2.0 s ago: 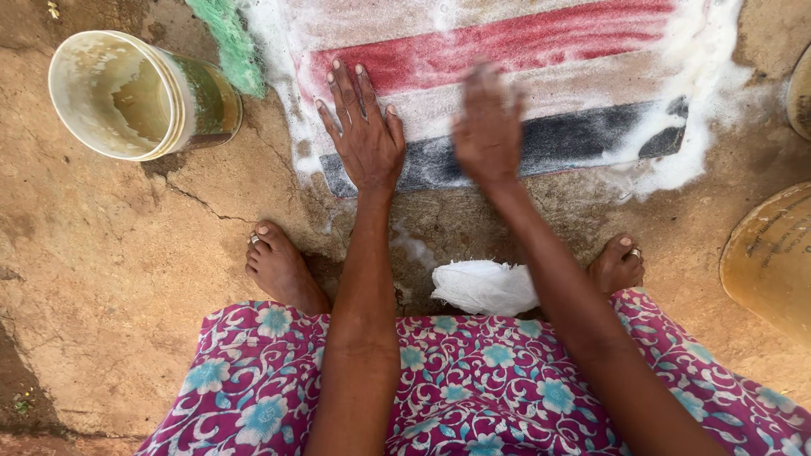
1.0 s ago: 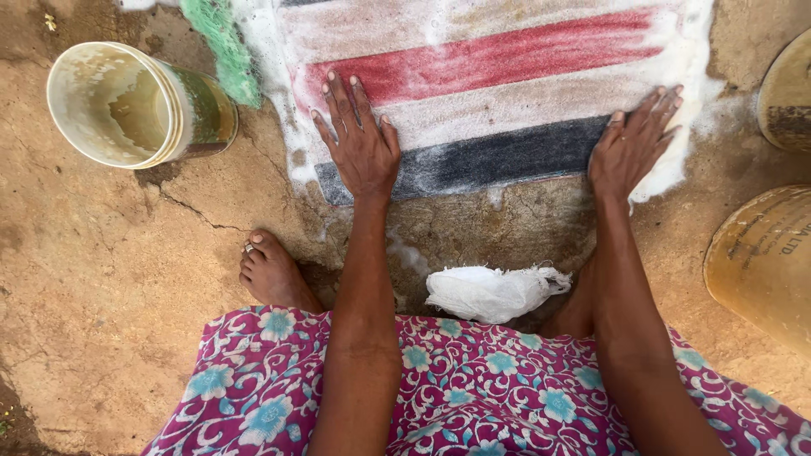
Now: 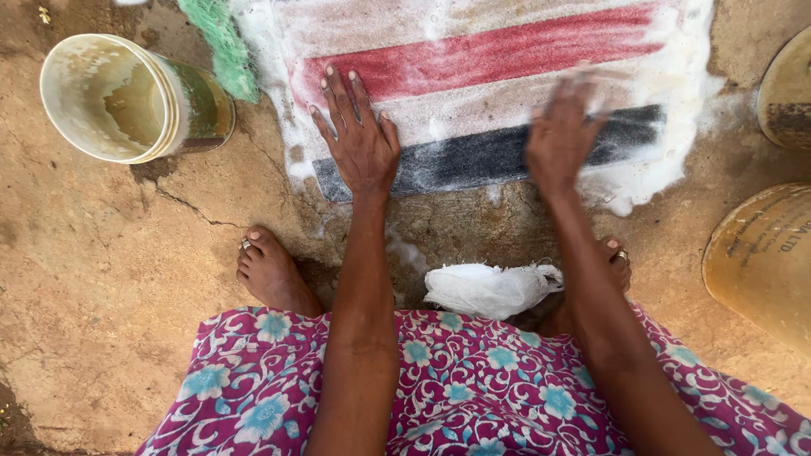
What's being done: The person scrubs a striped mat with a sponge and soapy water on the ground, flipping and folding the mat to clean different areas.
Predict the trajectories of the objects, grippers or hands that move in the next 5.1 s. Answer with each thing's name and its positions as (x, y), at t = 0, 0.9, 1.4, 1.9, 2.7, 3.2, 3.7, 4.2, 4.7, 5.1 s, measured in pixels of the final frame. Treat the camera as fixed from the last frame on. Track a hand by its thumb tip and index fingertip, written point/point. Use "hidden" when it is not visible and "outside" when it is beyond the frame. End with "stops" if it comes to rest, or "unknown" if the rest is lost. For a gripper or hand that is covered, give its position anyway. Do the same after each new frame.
left hand: (380, 113)/(349, 72) (380, 114)/(348, 73) (472, 107)/(446, 69) (439, 123)/(403, 88) (447, 99)/(414, 60) (439, 91)/(412, 49) (478, 85)/(446, 40) (361, 63)/(314, 23) (537, 111)/(525, 58) (438, 46)/outside
right hand: (539, 108)/(565, 75) (567, 77)/(605, 54) (569, 72)/(606, 46) (574, 86)/(609, 59) (572, 82)/(606, 56) (577, 79)/(613, 54) (581, 85)/(616, 57) (577, 91)/(611, 61) (580, 78)/(616, 54) (579, 77)/(618, 54)

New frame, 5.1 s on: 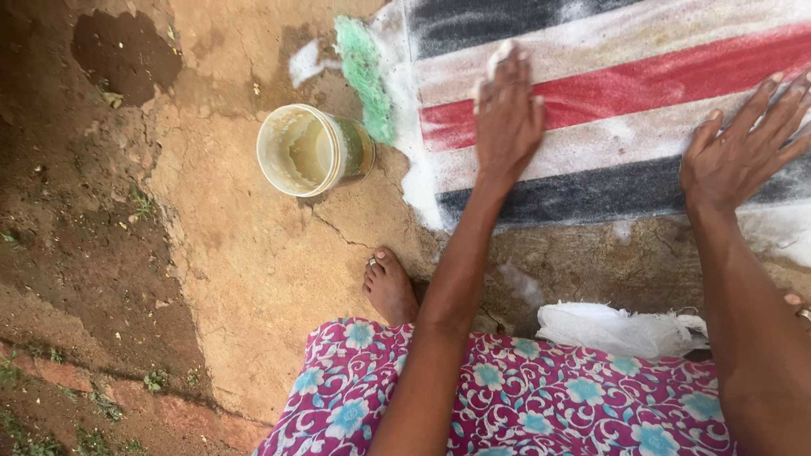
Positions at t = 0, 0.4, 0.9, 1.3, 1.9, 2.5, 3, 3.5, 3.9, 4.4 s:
left hand: (540, 89)/(520, 45) (481, 99)/(446, 68) (552, 105)/(552, 58) (480, 92)/(452, 55) (451, 79)/(420, 45) (541, 54)/(539, 1) (479, 40)/(441, 1) (526, 15)/outside (454, 19)/outside (432, 19)/outside
right hand: (716, 107)/(777, 78) (712, 108)/(767, 75) (621, 83)/(617, 53) (713, 43)/outside outside (589, 14)/outside outside outside outside outside

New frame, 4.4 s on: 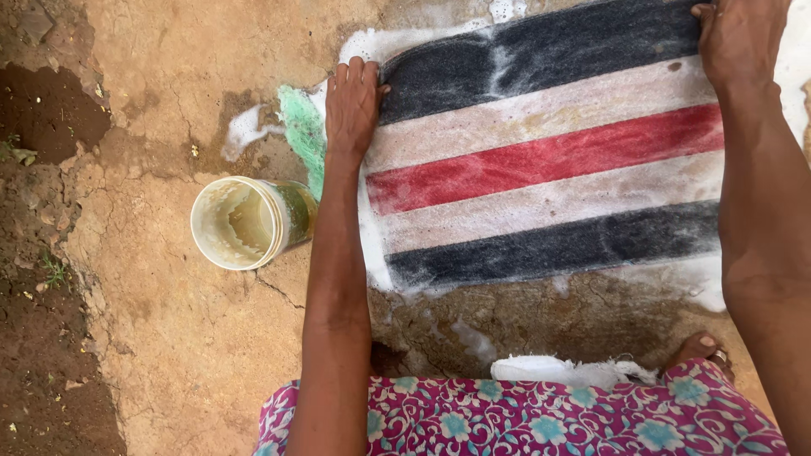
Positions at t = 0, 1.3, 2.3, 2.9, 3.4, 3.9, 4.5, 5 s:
striped reversible mat: (551, 158) (552, 86) outside (569, 100) (547, 102) stops
left hand: (387, 88)/(373, 70) (354, 65)/(372, 68) unknown
right hand: (704, 11)/(710, 3) outside outside (704, 196)/(685, 182) (509, 220)/(512, 189) (525, 196)/(542, 161) (640, 167)/(675, 139) (682, 169)/(708, 137)

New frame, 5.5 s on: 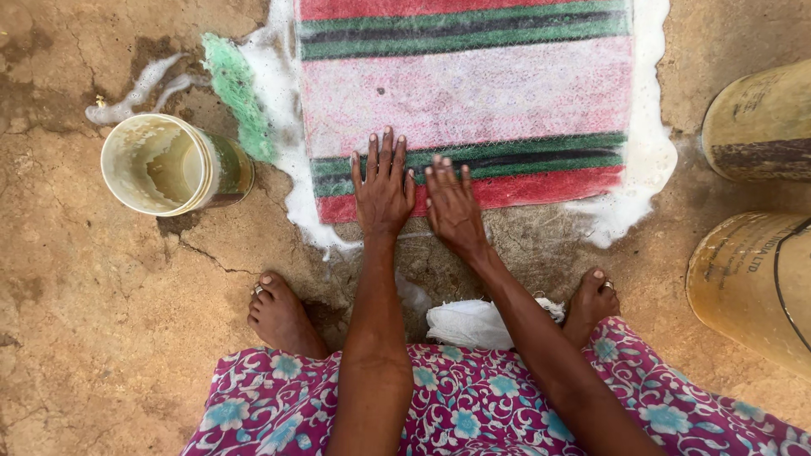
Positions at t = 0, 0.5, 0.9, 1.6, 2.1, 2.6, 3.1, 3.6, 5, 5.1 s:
left hand: (409, 171)/(400, 137) (409, 171)/(401, 138) (409, 172)/(399, 138) (407, 172)/(398, 139) (407, 165)/(397, 130) (433, 124)/(428, 86) (437, 125)/(430, 87) (434, 126)/(427, 87) (442, 126)/(433, 92) (477, 132)/(469, 98)
right hand: (437, 195)/(439, 163) (546, 143)/(564, 118) (446, 160)/(445, 131) (426, 149)/(419, 119) (527, 92)/(539, 62) (481, 90)/(481, 59) (521, 79)/(528, 49) (610, 66)/(627, 41) (570, 144)/(598, 132) (564, 142)/(590, 127)

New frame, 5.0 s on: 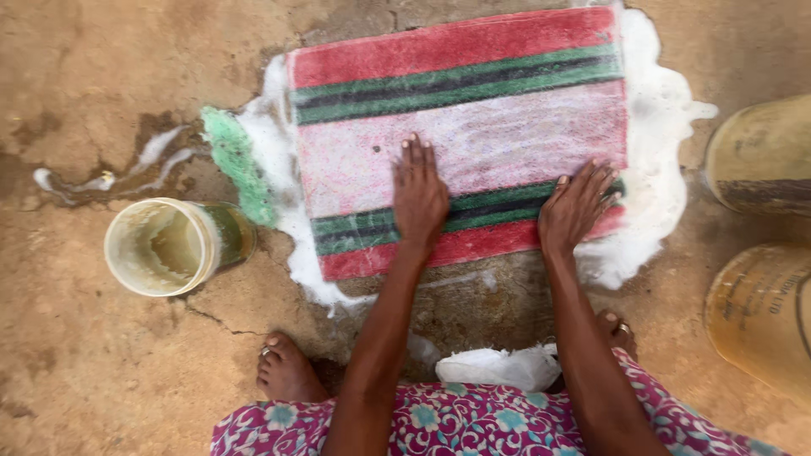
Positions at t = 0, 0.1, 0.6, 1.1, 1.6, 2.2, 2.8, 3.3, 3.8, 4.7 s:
left hand: (439, 172)/(427, 140) (474, 175)/(463, 143) (436, 192)/(416, 164) (434, 200)/(405, 170) (403, 206)/(369, 183) (383, 197)/(350, 171) (466, 187)/(443, 151) (364, 180)/(320, 160) (416, 157)/(403, 121) (367, 125)/(333, 92)
right hand: (572, 175)/(600, 159) (564, 175)/(590, 157) (565, 171)/(581, 150) (569, 178)/(587, 155) (563, 182)/(583, 161) (561, 188)/(578, 167) (556, 186)/(575, 166) (552, 184)/(573, 163) (469, 143)/(472, 114) (504, 80)/(526, 54)

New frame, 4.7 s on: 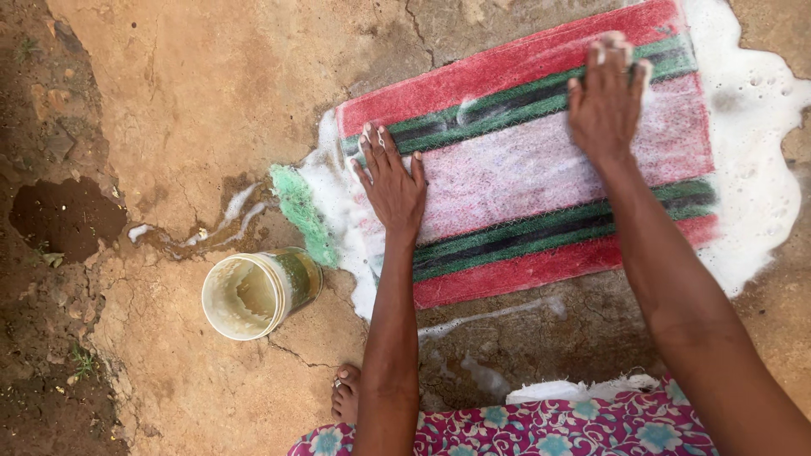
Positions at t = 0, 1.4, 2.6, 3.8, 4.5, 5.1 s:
striped reversible mat: (526, 167) (526, 167) (526, 167) (502, 163) (465, 186) (466, 185)
left hand: (415, 152)/(379, 126) (493, 109)/(476, 69) (441, 193)/(414, 165) (432, 220)/(403, 196) (485, 226)/(455, 198) (485, 228)/(457, 198)
right hand: (563, 79)/(591, 45) (518, 68)/(528, 30) (539, 153)/(556, 112) (692, 177)/(738, 163) (508, 195)/(520, 204) (517, 203)/(529, 215)

